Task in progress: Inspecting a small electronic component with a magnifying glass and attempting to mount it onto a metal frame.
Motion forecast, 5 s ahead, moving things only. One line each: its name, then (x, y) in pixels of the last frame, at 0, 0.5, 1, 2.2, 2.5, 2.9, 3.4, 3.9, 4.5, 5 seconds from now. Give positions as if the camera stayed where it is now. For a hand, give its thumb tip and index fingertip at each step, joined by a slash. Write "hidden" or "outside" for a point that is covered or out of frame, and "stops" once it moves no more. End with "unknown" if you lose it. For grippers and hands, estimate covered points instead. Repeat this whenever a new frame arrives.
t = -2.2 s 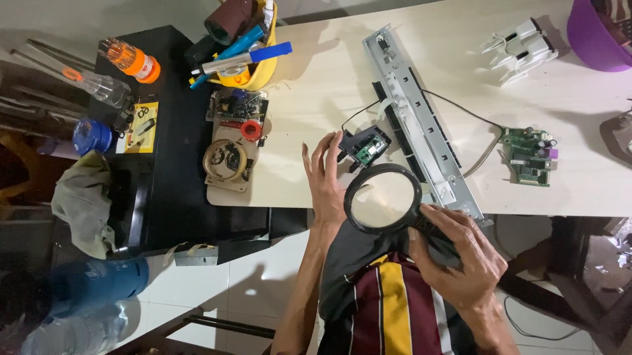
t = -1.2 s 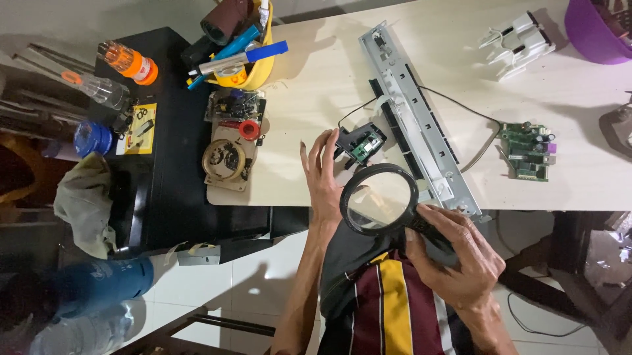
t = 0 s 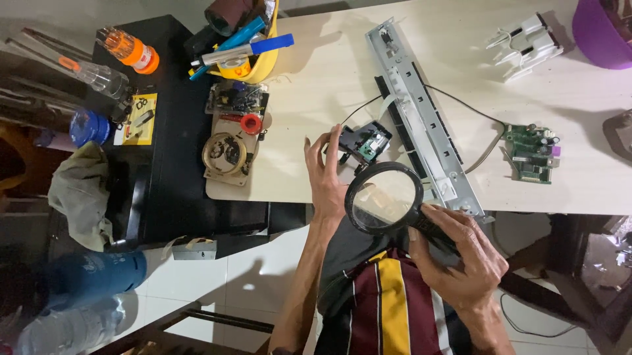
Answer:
black magnifying glass: (387, 200) (392, 200) (391, 201) (387, 199) (387, 198) (392, 196) (394, 195) (397, 195) (442, 200) outside
black plastic component with small green circuit board: (365, 143) (366, 143) (368, 144) (370, 143) (370, 143) (369, 144) (369, 144) (369, 145) (373, 145) (380, 146)
left hand: (356, 162)/(336, 129) (345, 161)/(338, 127) (350, 158)/(343, 126) (366, 160)/(346, 131) (365, 160)/(347, 131) (364, 161)/(346, 131) (366, 163)/(345, 131) (369, 164)/(345, 130) (379, 165)/(351, 132) (385, 163)/(357, 130)
right hand: (414, 224)/(426, 210) (418, 224)/(431, 211) (417, 225)/(431, 210) (415, 226)/(427, 210) (414, 225)/(428, 208) (417, 222)/(432, 208) (419, 222)/(434, 206) (421, 223)/(436, 207) (465, 230)/(481, 216) outside

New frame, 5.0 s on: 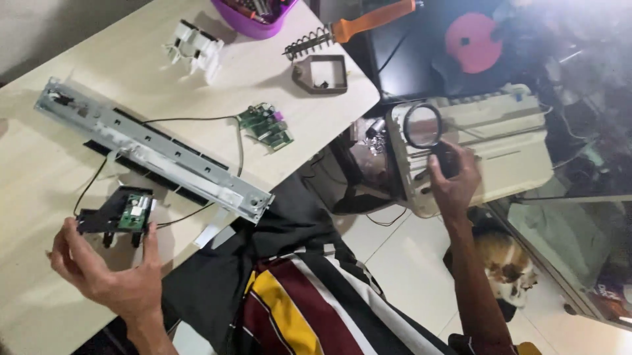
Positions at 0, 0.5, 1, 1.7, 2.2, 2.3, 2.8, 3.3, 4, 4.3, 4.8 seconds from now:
black magnifying glass: (426, 132) (469, 134) (462, 132) hidden hidden hidden hidden hidden hidden hidden hidden
black plastic component with small green circuit board: (120, 213) (122, 215) (121, 216) (112, 215) (114, 215) (113, 216) (113, 217) (115, 212) (117, 222) (116, 224) (110, 230)
left hand: (147, 220)/(69, 220) (149, 222)/(68, 222) (148, 221)/(73, 222) (142, 224)/(67, 219) (140, 224)/(72, 215) (138, 225)/(71, 215) (136, 226)/(85, 220) (149, 224)/(33, 231) (113, 239)/(89, 214) (114, 240)/(85, 216) (125, 246)/(59, 224)
right hand: (433, 155)/(442, 142) (474, 154)/(482, 145) (463, 148)/(473, 145) (142, 210)/(133, 199) (130, 205)/(127, 200) (129, 207)/(127, 200) (129, 213)/(129, 205) (139, 206)/(143, 192) (136, 209)/(141, 194) (136, 213)/(139, 199) (143, 215)/(145, 200)

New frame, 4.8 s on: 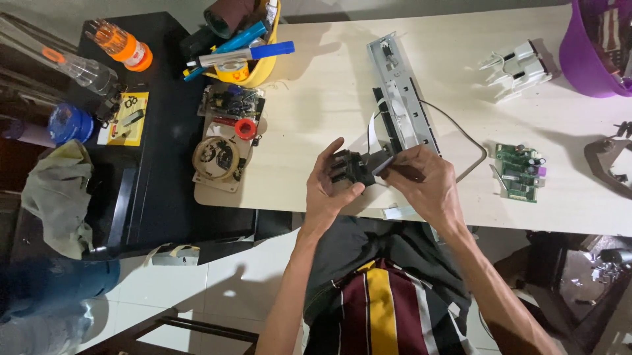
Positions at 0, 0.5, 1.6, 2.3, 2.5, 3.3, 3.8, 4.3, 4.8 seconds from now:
black plastic component with small green circuit board: (359, 166) (360, 162) (356, 156) (362, 150) (362, 145) (361, 130) (358, 134) stops
left hand: (364, 185)/(340, 139) (365, 181)/(337, 137) (349, 167)/(334, 139) (357, 162)/(339, 132) (357, 156)/(338, 129) (323, 132)/(349, 132) (322, 135)/(357, 140) stops
right hand: (384, 172)/(392, 163) (382, 170)/(385, 168) (373, 162)/(373, 160) (383, 160)/(384, 162) (382, 157)/(382, 160) (386, 152)/(390, 143) (393, 146)/(397, 130) (393, 148)/(393, 138) (392, 147)/(391, 137)

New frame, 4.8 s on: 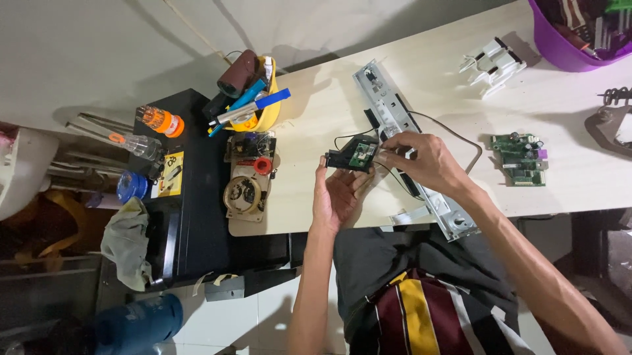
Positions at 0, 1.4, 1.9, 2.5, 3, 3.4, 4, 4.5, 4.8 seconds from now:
black plastic component with small green circuit board: (354, 154) (358, 160) stops
left hand: (322, 159)/(354, 159) (347, 172)/(343, 155) (350, 177)/(343, 159) (360, 178)/(345, 156) (360, 176)/(345, 155) (354, 175)/(344, 156) stops
right hand: (382, 156)/(382, 148) (374, 157)/(381, 156) (378, 166)/(383, 163) (382, 170)/(386, 168) (385, 167)/(384, 169) (378, 169)/(380, 170) (377, 165)/(381, 165) stops

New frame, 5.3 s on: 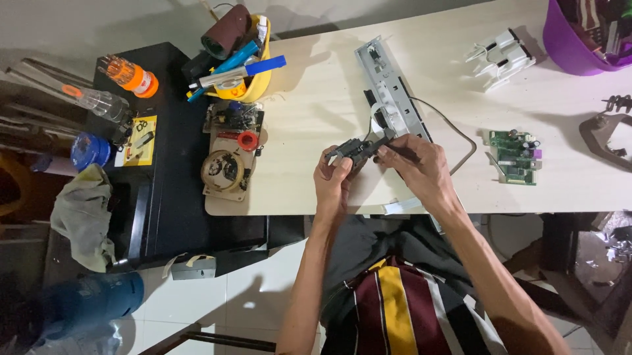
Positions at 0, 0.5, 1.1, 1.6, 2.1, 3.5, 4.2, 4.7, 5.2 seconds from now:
black plastic component with small green circuit board: (357, 150) (360, 150) (359, 149) (360, 148) (361, 147) (368, 135) (374, 136) (360, 145) (355, 156)
left hand: (347, 166)/(338, 153) (357, 154)/(342, 130) (349, 154)/(339, 137) (346, 159)/(339, 141) (347, 154)/(341, 140) (355, 152)/(352, 144) (360, 157)/(352, 142) (351, 148)/(353, 137) (347, 160)/(351, 148)
right hand: (374, 150)/(379, 155) (378, 149)/(382, 150) (376, 150)/(380, 151) (376, 148)/(382, 152) (377, 151)/(382, 154) (388, 138)/(375, 132) (406, 133)/(394, 128) (364, 152)/(372, 149) (368, 160)/(377, 156)

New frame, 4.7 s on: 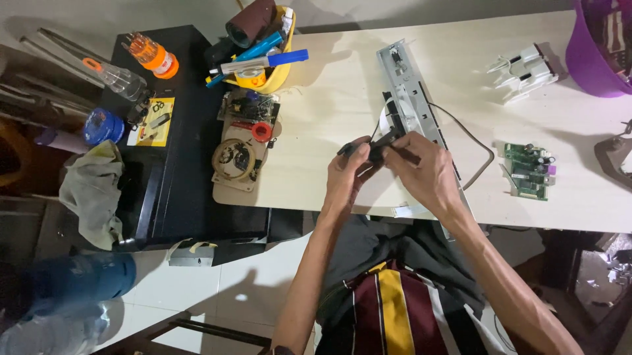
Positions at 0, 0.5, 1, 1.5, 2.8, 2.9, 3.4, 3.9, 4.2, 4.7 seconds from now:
black plastic component with small green circuit board: (375, 146) (369, 156) (377, 160) (368, 156) stops
left hand: (367, 147)/(367, 138) (360, 160)/(364, 148) (382, 180)/(367, 150) (362, 162)/(361, 148) (351, 155)/(352, 146) (359, 158)/(356, 144) (365, 164)/(358, 148) (367, 163)/(362, 147) (367, 162)/(362, 146) (360, 159)/(360, 144)
right hand: (379, 153)/(388, 150) (384, 161)/(393, 158) (398, 167)/(400, 168) (384, 162)/(386, 165) (375, 163)/(380, 164) (376, 165)/(383, 166) (379, 171)/(389, 166) (386, 168)/(395, 156) (380, 165)/(393, 159) (386, 164)/(398, 161)

